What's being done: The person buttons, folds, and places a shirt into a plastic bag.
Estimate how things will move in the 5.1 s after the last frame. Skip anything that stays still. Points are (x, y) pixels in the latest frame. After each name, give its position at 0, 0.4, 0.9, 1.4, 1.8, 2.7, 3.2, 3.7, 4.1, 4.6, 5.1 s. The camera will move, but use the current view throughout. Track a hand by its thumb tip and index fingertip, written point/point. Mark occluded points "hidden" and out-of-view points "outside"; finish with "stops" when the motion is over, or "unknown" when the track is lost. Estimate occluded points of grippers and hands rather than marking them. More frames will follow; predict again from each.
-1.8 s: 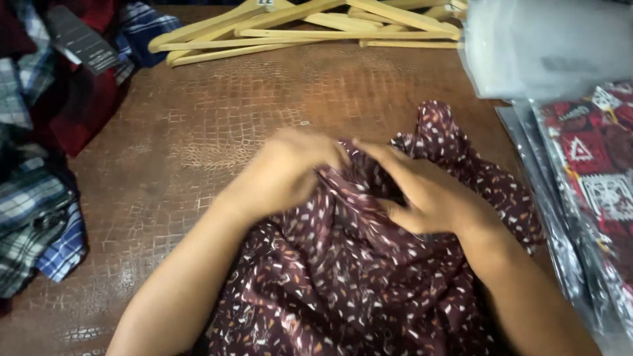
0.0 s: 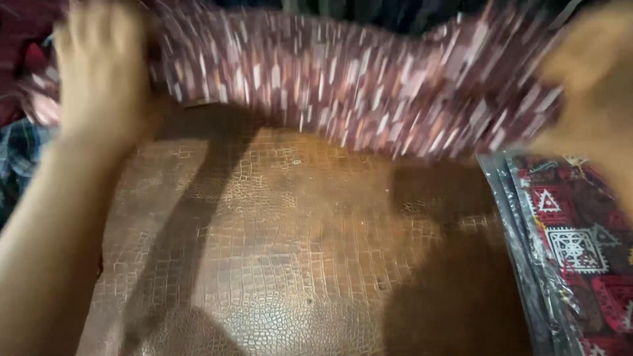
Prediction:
maroon speckled shirt: (326, 84) (285, 169) (294, 179) (294, 230) (298, 237) (302, 206) (282, 238) (289, 243) (283, 242) (290, 240) (292, 237)
left hand: (130, 72)/(141, 39) (187, 281)/(180, 249) (129, 289)/(138, 269) outside/(159, 350) (209, 240)/(201, 226) (131, 91)/(111, 64) (210, 148)/(195, 135) (220, 159)/(208, 128) (323, 150)/(310, 121) (326, 148)/(301, 118) (291, 144)/(285, 121)
right hand: (500, 124)/(517, 108) (425, 280)/(421, 211) (517, 255)/(492, 245) outside (407, 141)/(409, 141) (467, 46)/(466, 44) (344, 161)/(350, 138) (366, 108)/(378, 111) (382, 85)/(401, 92) (404, 79)/(406, 55) (322, 141)/(326, 116)

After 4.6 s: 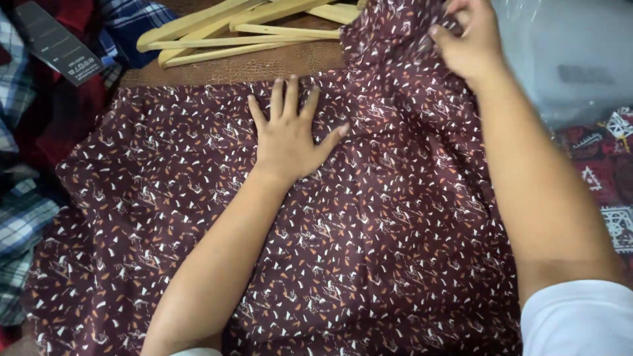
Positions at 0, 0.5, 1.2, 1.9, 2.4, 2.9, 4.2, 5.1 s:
maroon speckled shirt: (302, 227) (304, 224) (297, 228) (298, 226) (295, 224) (306, 220) (312, 261) (301, 234)
left hand: (344, 125)/(312, 86) (303, 120)/(294, 90) (154, 112)/(132, 87) (186, 114)/(169, 87) (155, 115)/(146, 88) (210, 106)/(219, 69) (134, 178)/(161, 152) (118, 119)/(96, 112)
right hand: (441, 35)/(447, 2) (339, 115)/(343, 83) (335, 121)/(340, 87) (311, 135)/(310, 102) (411, 107)/(420, 79) (374, 69)/(364, 52) (443, 143)/(437, 140) (412, 119)/(423, 99)

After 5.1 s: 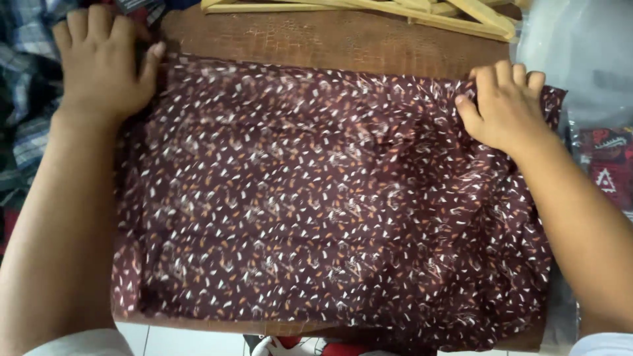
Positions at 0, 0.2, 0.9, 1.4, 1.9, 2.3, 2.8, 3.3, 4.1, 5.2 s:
maroon speckled shirt: (326, 198) (318, 195) (302, 224) (313, 248) (324, 239) (329, 238) (328, 241) (332, 240) (335, 242) (317, 248)
left hand: (156, 46)/(133, 34) (116, 94)/(112, 69) (38, 225)/(46, 232) (146, 237)/(148, 238) (130, 147)/(115, 135) (119, 141)/(94, 114) (159, 241)/(138, 196) (37, 193)/(15, 166) (136, 153)/(117, 151) (171, 204)/(157, 176)
right hand: (461, 97)/(477, 76) (463, 105)/(472, 83) (218, 164)/(205, 140) (184, 173)/(166, 178) (226, 159)/(203, 163) (229, 161)/(207, 164) (230, 160)/(212, 165) (230, 158)/(199, 149) (234, 169)/(219, 159) (184, 204)/(164, 174)

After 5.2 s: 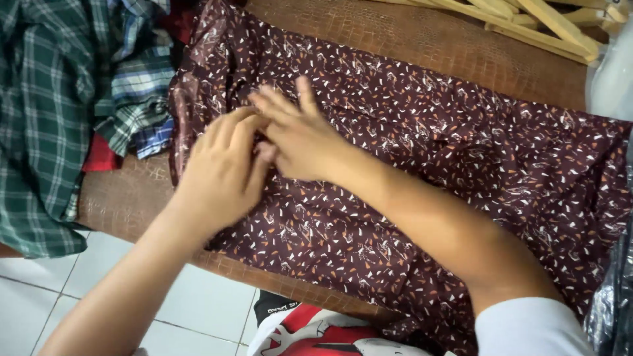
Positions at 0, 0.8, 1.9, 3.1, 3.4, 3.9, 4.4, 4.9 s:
maroon speckled shirt: (381, 218) (386, 214) (381, 186) (377, 179) (378, 179) (396, 190) stops
left hand: (262, 144)/(254, 117) (153, 108)/(165, 71) (288, 53)/(273, 25) (385, 83)/(380, 50) (382, 82)/(377, 50) (431, 137)/(489, 138) (467, 158)/(487, 130) (498, 125)/(466, 136)
right hand: (263, 152)/(249, 121) (300, 163)/(290, 128) (369, 99)/(371, 66) (468, 94)/(468, 70) (531, 107)/(537, 86) (575, 179)/(542, 171) (567, 188)/(554, 186) (567, 184)/(564, 185)

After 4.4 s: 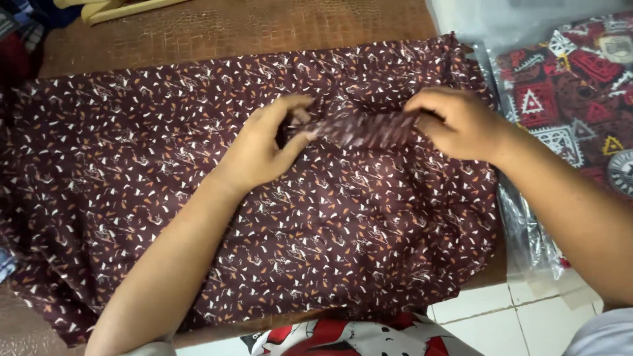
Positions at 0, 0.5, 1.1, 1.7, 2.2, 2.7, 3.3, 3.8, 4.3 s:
maroon speckled shirt: (272, 198) (278, 192) (285, 193) (286, 196) (260, 173) (253, 189) (239, 218) (255, 202) (250, 197)
left hand: (310, 138)/(311, 104) (326, 91)/(309, 112) (336, 89)/(336, 82) (340, 114)/(332, 80) (348, 163)/(338, 124) (213, 202)/(198, 161) outside outside (72, 353)/(75, 352)
right hand: (419, 120)/(409, 122) (421, 114)/(420, 116) (413, 94)/(419, 105) (343, 121)/(339, 83) (351, 156)/(357, 112) (378, 182)/(384, 138) (391, 197)/(401, 158) (446, 337)/(439, 288) (456, 287)/(454, 292)

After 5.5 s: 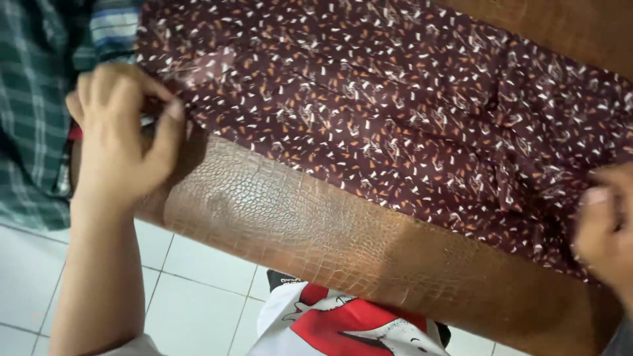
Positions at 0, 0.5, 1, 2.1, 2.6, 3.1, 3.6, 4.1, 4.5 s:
maroon speckled shirt: (396, 114) (382, 116) (386, 111) (390, 110) (386, 118) (380, 112) (409, 112) (440, 114) (475, 130)
left hand: (176, 106)/(163, 92) (167, 118)/(164, 107) (168, 121)/(165, 116) (177, 94)/(167, 94) (226, 158)/(231, 139) (214, 147)/(207, 110) (315, 143)/(321, 99) (303, 143)/(287, 87) (303, 149)/(310, 96)
right hand: (572, 189)/(571, 182) (380, 226)/(369, 180) (382, 203)/(375, 196) (358, 188)/(366, 186) (342, 224)/(334, 190) (356, 225)/(340, 181) (337, 183)/(338, 134) (473, 237)/(481, 192) (612, 272)/outside

